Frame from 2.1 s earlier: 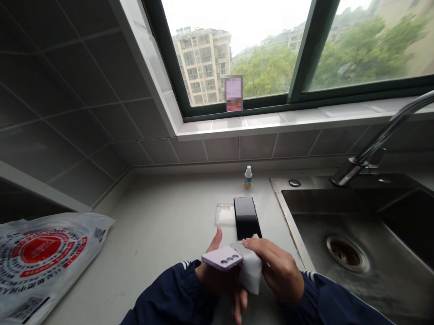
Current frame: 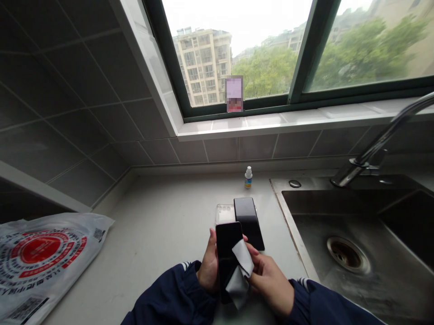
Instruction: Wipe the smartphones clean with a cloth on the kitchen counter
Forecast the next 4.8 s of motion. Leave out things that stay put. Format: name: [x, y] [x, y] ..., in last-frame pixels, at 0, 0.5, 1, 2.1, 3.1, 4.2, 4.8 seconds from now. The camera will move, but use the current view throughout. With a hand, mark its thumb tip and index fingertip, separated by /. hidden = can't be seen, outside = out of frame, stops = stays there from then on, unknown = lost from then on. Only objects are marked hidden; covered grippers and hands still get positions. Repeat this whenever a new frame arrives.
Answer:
small lilac smartphone: [230, 255] [224, 255] [220, 253] [221, 245] [223, 245] [225, 248] [227, 250]
light grey cleaning cloth: [240, 274] [238, 278] [238, 284] [236, 288] [239, 285] [247, 280] [246, 286]
left hand: [214, 228]/[247, 239] [208, 226]/[238, 235] [201, 232]/[232, 232] [209, 239]/[235, 235] [220, 252]/[238, 240] [228, 250]/[240, 243] [233, 258]/[243, 244]
right hand: [236, 277]/[234, 268] [237, 284]/[231, 267] [229, 296]/[229, 274] [236, 288]/[229, 244] [241, 280]/[234, 240] [247, 259]/[237, 244] [240, 292]/[230, 249]

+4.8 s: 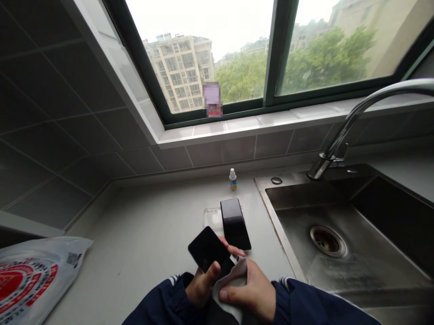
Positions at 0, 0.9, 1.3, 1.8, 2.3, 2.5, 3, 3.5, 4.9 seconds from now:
light grey cleaning cloth: [231, 288] [230, 283] [231, 284] [231, 283] [237, 279] [239, 279] [232, 274] [237, 276] [233, 270]
left hand: [216, 262]/[227, 246] [210, 255]/[223, 242] [209, 254]/[223, 242] [212, 265]/[224, 242] [218, 276]/[227, 243] [214, 267]/[226, 244] [200, 253]/[215, 237] [205, 261]/[218, 238] [203, 252]/[218, 238]
right hand: [223, 296]/[215, 253] [228, 274]/[221, 243] [227, 277]/[221, 243] [224, 292]/[221, 242] [231, 257]/[223, 246] [237, 248]/[224, 244] [229, 285]/[221, 246] [234, 253]/[222, 251] [226, 265]/[222, 245]

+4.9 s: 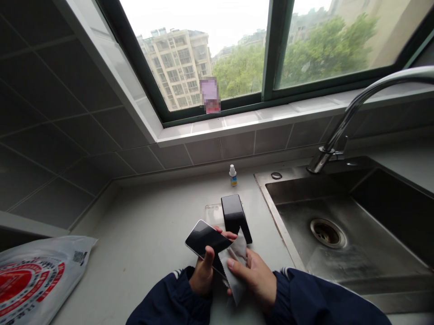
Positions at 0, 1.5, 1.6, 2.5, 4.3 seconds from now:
small lilac smartphone: [212, 246] [214, 251] [215, 253] [226, 271] [221, 258]
light grey cleaning cloth: [235, 264] [239, 270] [240, 270] [233, 247] [225, 277]
left hand: [205, 247]/[219, 233] [208, 257]/[224, 237] unknown
right hand: [228, 258]/[223, 240] [234, 246]/[225, 238] [236, 243]/[224, 240] [236, 257]/[227, 234] [226, 311]/[212, 299]

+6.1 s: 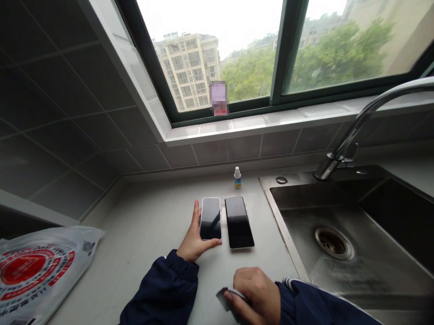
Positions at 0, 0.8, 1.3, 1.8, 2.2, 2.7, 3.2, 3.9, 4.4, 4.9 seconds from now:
light grey cleaning cloth: [229, 299] [228, 295] [244, 249] [248, 241] [247, 246] [247, 251] [246, 253] [253, 267] [256, 263] [261, 263]
left hand: [220, 242]/[197, 201] [219, 240]/[199, 201] [211, 225]/[207, 215] [235, 263]/[230, 269] [238, 267]/[235, 266] [238, 272]/[235, 268] [238, 272]/[234, 269] [235, 265]/[234, 286] [221, 259]/[229, 272] [227, 240]/[233, 253]
right hand: [229, 296]/[245, 309] [230, 292]/[243, 306] [240, 249]/[241, 247] [245, 239]/[244, 223] [243, 237]/[241, 233] [240, 244]/[242, 243] [238, 245]/[240, 246] [237, 238]/[246, 252] [242, 233]/[252, 249] [248, 229]/[257, 246]

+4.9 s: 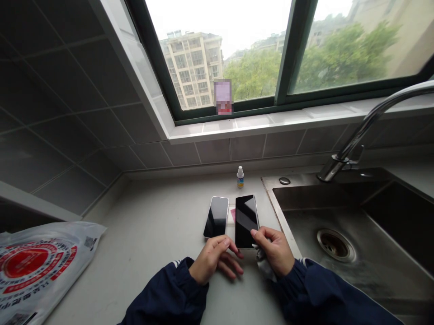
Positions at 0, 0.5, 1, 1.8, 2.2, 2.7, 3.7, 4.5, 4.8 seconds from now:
large black smartphone: [247, 221] [230, 242] [223, 245] [226, 255] [228, 260] [229, 262] hidden [231, 268] [232, 272]
light grey cleaning cloth: [264, 263] [257, 288] [242, 287] [259, 229] [243, 232] [240, 244] [236, 238] [229, 250] [233, 240]
left hand: [231, 239]/[235, 252] [211, 224]/[238, 224] [209, 224]/[240, 240] [210, 225]/[246, 236] [217, 227]/[244, 235] [228, 240]/[243, 244] unknown
right hand: [252, 228]/[260, 246] [241, 255]/[255, 272] [235, 266]/[237, 278] [263, 220]/[265, 208] [240, 261]/[232, 236] [238, 279]/[226, 256] [240, 260]/[229, 246] [232, 277]/[223, 249] [233, 272]/[227, 239]

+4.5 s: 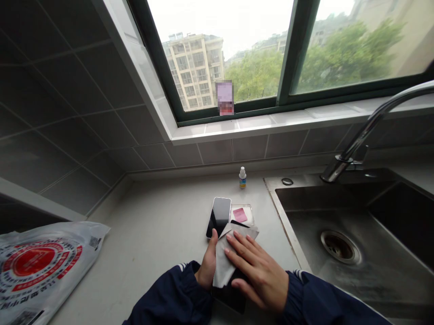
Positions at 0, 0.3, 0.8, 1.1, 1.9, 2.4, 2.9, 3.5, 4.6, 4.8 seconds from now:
large black smartphone: [234, 269] [235, 273] [234, 265] [232, 260] [235, 264] [235, 270] [233, 273] stops
light grey cleaning cloth: [233, 251] [236, 241] [228, 264] [225, 280] [226, 274] [229, 257] [233, 242] hidden hidden [231, 244]
left hand: [219, 228]/[249, 234] [221, 230]/[247, 230] [214, 227]/[248, 244] [210, 227]/[247, 238] [212, 229]/[247, 248] [216, 229]/[249, 238] [217, 229]/[247, 228] stops
right hand: [236, 278]/[226, 250] [236, 273]/[230, 239] [234, 321]/[218, 269] outside/[217, 295] [233, 303]/[219, 274] [235, 283]/[223, 256] [241, 261]/[233, 234] unknown

